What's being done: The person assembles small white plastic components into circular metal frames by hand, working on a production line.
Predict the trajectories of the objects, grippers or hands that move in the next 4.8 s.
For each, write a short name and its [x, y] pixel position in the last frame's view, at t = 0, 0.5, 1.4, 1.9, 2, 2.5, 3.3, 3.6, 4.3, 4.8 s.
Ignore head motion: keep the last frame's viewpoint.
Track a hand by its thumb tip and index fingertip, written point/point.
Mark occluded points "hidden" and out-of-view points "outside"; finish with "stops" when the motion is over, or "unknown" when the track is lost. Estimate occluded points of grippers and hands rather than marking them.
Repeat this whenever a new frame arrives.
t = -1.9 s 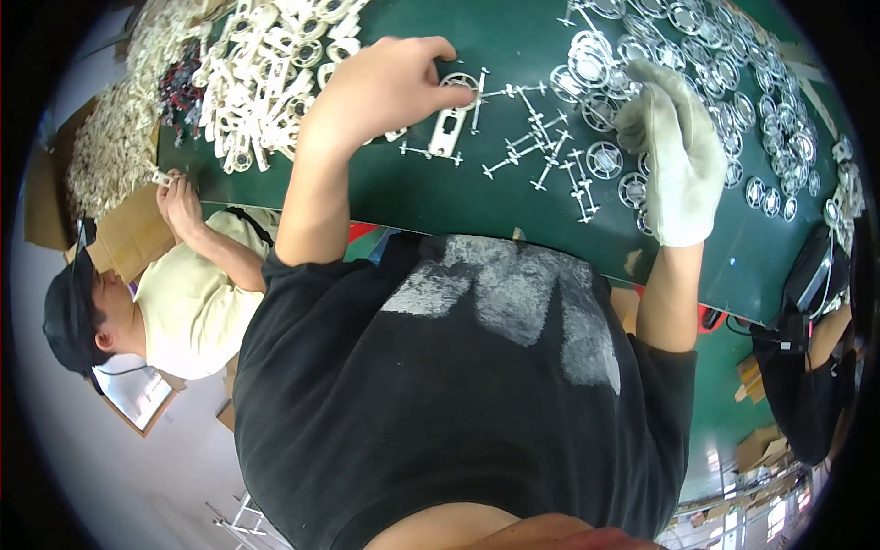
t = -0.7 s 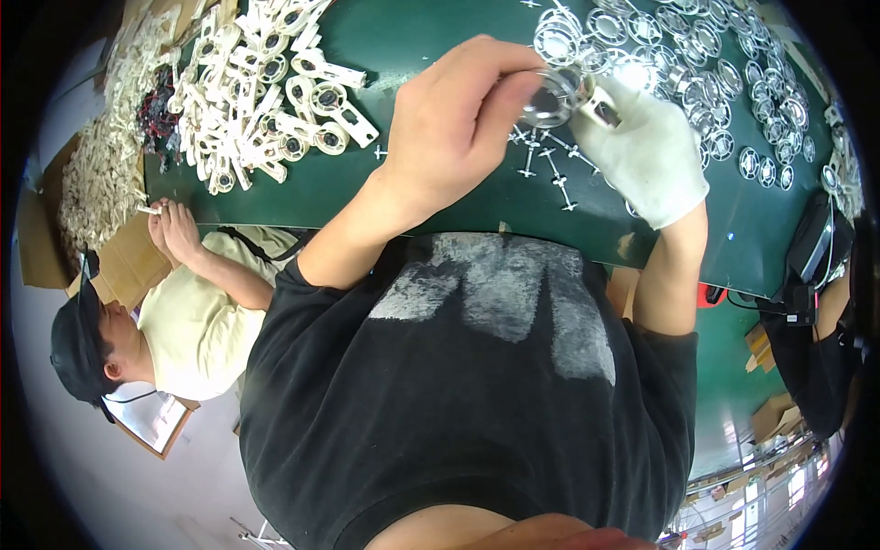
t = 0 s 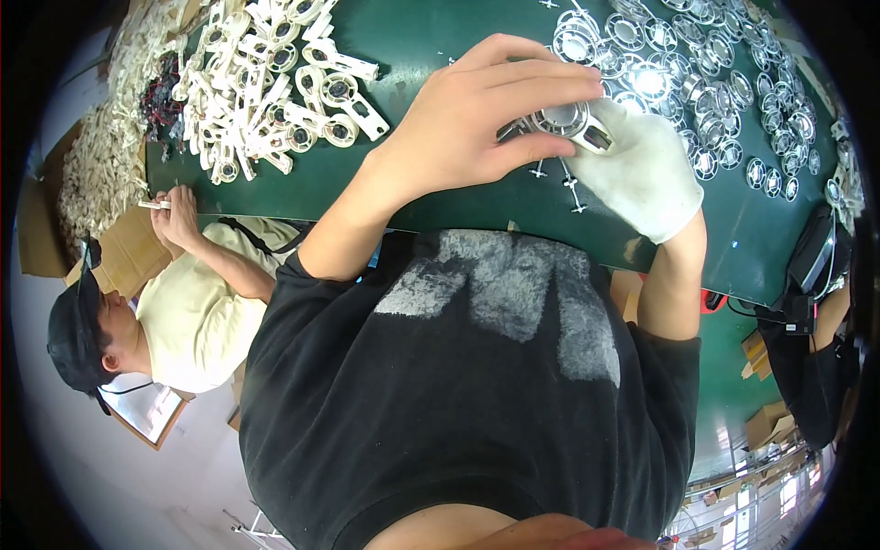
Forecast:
white plastic fan housing: [586, 129] [594, 129] [565, 41] hidden hidden hidden hidden hidden hidden hidden
white plastic fan housing: hidden hidden outside outside outside [810, 116] [606, 127] [596, 123] [583, 124] outside
round chrome grille: hidden hidden hidden hidden hidden hidden [577, 112] [567, 104] [569, 137] outside
left hand: [561, 142]/[602, 89] [557, 149]/[590, 81] outside/[545, 0] [325, 5]/outside [340, 6]/outside [623, 208]/[652, 178] [588, 102]/[603, 80] [571, 112]/[583, 63] [589, 151]/[611, 109] outside
right hand: [572, 138]/[575, 124] [570, 145]/[559, 120] [595, 116]/[588, 79] [579, 105]/[571, 75] [584, 103]/[583, 62] [766, 92]/[764, 77] [591, 128]/[598, 98] [576, 130]/[578, 109] [544, 145]/[566, 107] [599, 104]/[603, 67]

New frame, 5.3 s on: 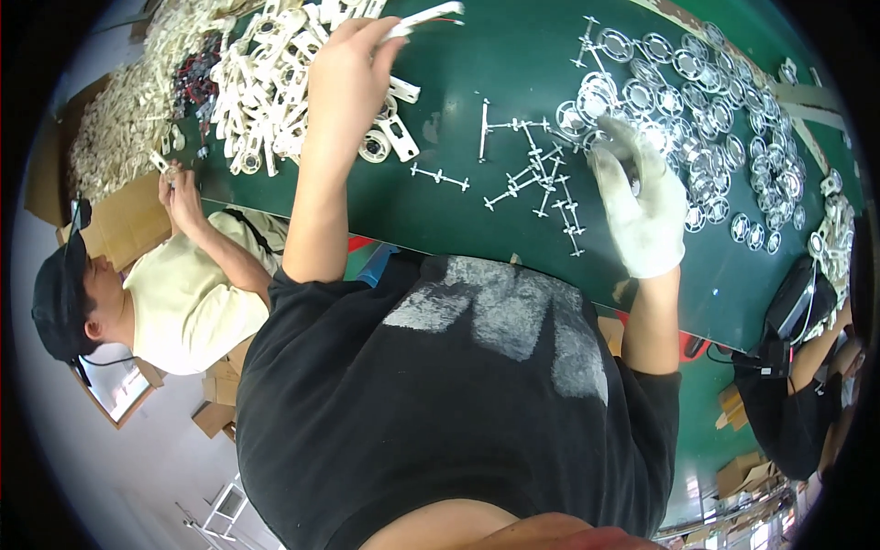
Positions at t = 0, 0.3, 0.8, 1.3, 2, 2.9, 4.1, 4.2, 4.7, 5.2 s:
white plastic fan housing: [417, 21] [617, 138] [662, 133] [599, 172] [589, 155] hidden hidden hidden hidden hidden
round chrome grille: hidden hidden [551, 100] [580, 147] [584, 172] hidden hidden hidden hidden hidden
white plastic fan housing: hidden hidden hidden hidden hidden hidden [647, 132] [622, 162] [606, 171] [590, 176]
round chrome grille: hidden hidden hidden hidden hidden hidden [581, 137] [595, 141] [580, 152] [576, 186]
left hand: [409, 44]/[408, 26] [584, 146]/[609, 100] [564, 123]/[566, 75] [569, 175]/[598, 119] [584, 201]/[614, 137] outside [583, 140]/[595, 117] [596, 142]/[605, 117] [569, 186]/[602, 122] [598, 194]/[613, 166]
right hand: [597, 160]/[604, 121] [605, 152]/[618, 126] [644, 145]/[650, 131] [590, 177]/[596, 149] [566, 183]/[567, 173] [603, 153]/[615, 114] [632, 152]/[631, 142] [601, 173]/[601, 166] [590, 189]/[589, 195] [557, 197]/[567, 167]

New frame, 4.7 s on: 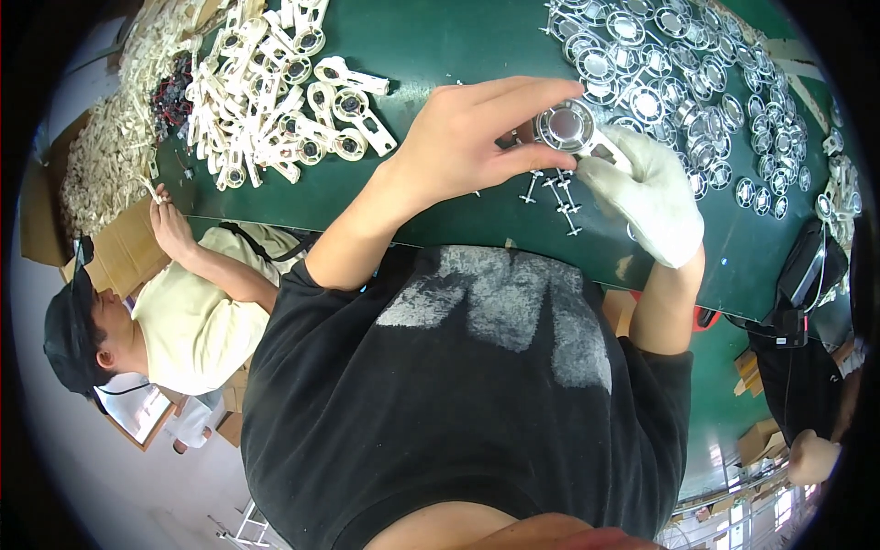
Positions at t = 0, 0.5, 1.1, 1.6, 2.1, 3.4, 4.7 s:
white plastic fan housing: [594, 143] [576, 150] [590, 161] [589, 175] [584, 168] hidden hidden
round chrome grille: [564, 125] [562, 162] [568, 144] [565, 162] [568, 157] hidden hidden
left hand: [556, 163]/[583, 90] [585, 170]/[600, 136] [574, 176]/[605, 109] [573, 204]/[583, 123] [570, 198]/[593, 121] outside [598, 198]/[648, 181]
right hand: [578, 163]/[579, 169] [544, 175]/[552, 142] [562, 174]/[553, 171] [579, 199]/[576, 207] [580, 186]/[568, 199] [565, 147]/[562, 112] [678, 117]/[663, 113]

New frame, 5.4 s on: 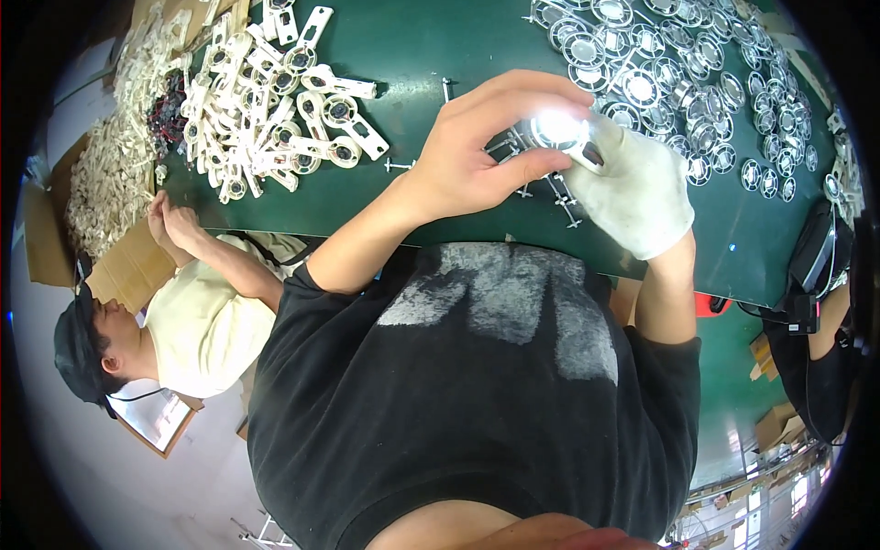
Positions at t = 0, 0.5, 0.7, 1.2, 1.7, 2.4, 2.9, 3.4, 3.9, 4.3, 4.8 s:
white plastic fan housing: [583, 147] [584, 144] [583, 146] [560, 129] [513, 15] hidden hidden hidden hidden hidden hidden
round chrome grille: [558, 125] [556, 124] [556, 124] [556, 147] [477, 1] hidden hidden hidden hidden hidden hidden
white plastic fan housing: [308, 40] [308, 40] [308, 40] [308, 40] [308, 40] [408, 24] [752, 158] [585, 152] [563, 140] [572, 143] [552, 117]
round chrome grille: hidden hidden hidden hidden hidden hidden [628, 139] [562, 141] [543, 123] [553, 127] [548, 130]
left hand: [562, 168]/[580, 114] [558, 153]/[566, 87] [561, 150]/[565, 86] [569, 190]/[581, 98] outside [399, 50]/[389, 8] [627, 171]/[639, 125] [567, 131]/[594, 123] [542, 160]/[558, 98] [541, 162]/[579, 101] [551, 134]/[570, 95]
right hand: [564, 156]/[566, 122] [567, 148]/[574, 109] [566, 151]/[573, 111] [532, 172]/[534, 139] [559, 137]/[567, 97] [564, 129]/[563, 80] [717, 145]/[723, 138] [572, 152]/[589, 140] [554, 143]/[567, 127] [558, 150]/[568, 149] [526, 144]/[537, 127]

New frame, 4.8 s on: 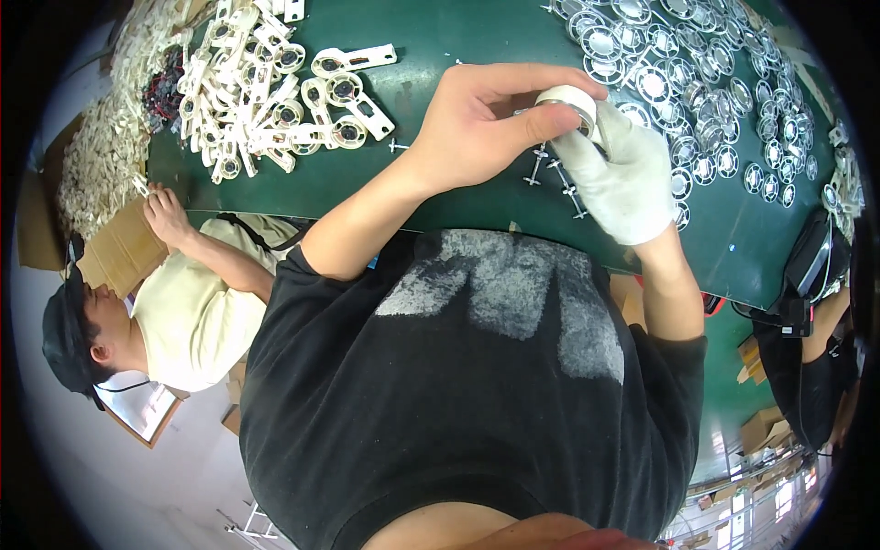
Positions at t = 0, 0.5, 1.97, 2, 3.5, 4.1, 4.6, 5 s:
white plastic fan housing: [573, 104] outside hidden hidden hidden hidden hidden hidden
round chrome grille: [565, 118] outside hidden hidden hidden hidden hidden hidden
white plastic fan housing: hidden hidden outside outside outside [758, 92] [658, 106] [607, 134]
round chrome grille: hidden hidden hidden hidden hidden hidden [629, 93] [583, 110]
left hand: [572, 121]/[590, 85] outside [592, 134]/[624, 92] [590, 136]/[621, 93] outside [629, 79]/[680, 55] [622, 132]/[648, 69] [593, 166]/[593, 93]
right hand: [542, 131]/[551, 115] [581, 111]/[584, 80] [620, 141]/[613, 115] [618, 139]/[612, 114] [582, 117]/[589, 77] [713, 73]/[711, 80] [641, 114]/[645, 118] [607, 162]/[585, 143]

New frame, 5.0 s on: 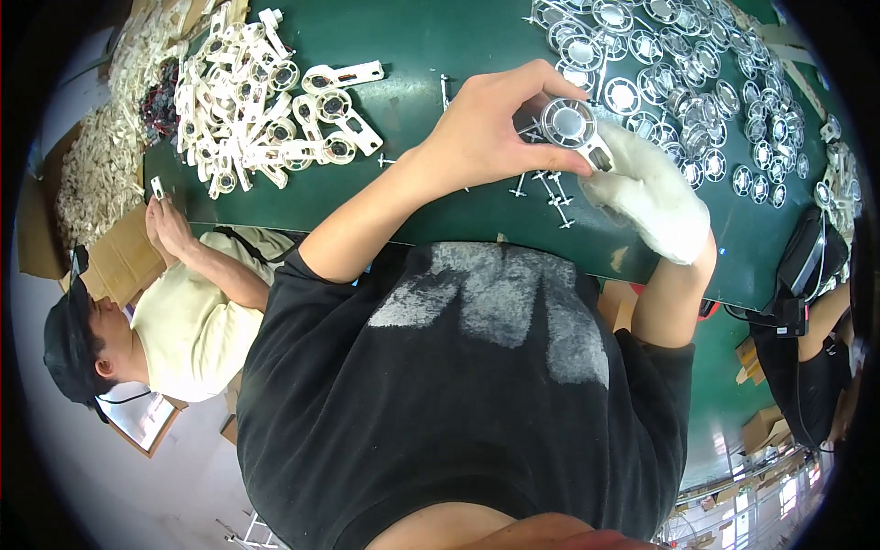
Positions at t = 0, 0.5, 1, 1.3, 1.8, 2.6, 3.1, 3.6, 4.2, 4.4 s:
white plastic fan housing: [590, 146] [564, 129] hidden hidden hidden hidden hidden hidden hidden hidden
round chrome grille: [567, 122] [561, 146] hidden hidden hidden hidden hidden hidden hidden hidden
white plastic fan housing: [342, 77] [342, 77] [342, 77] [342, 77] [546, 108] [648, 113] [614, 116] [599, 128] hidden hidden
round chrome grille: hidden hidden hidden hidden hidden [626, 93] [586, 93] [584, 135] outside hidden
left hand: [577, 177]/[577, 105] [575, 173]/[597, 122] outside [314, 54]/[321, 36] [484, 80]/[522, 52] [621, 128]/[659, 64] [582, 128]/[598, 62] [575, 151]/[600, 98] outside [405, 16]/[385, 13]
right hand: [591, 174]/[570, 155] [543, 155]/[536, 138] [601, 118]/[570, 104] [565, 143]/[553, 125] [564, 123]/[567, 68] [633, 119]/[643, 96] [595, 130]/[609, 105] [558, 135]/[547, 109] [608, 95]/[609, 67] [609, 115]/[602, 93]

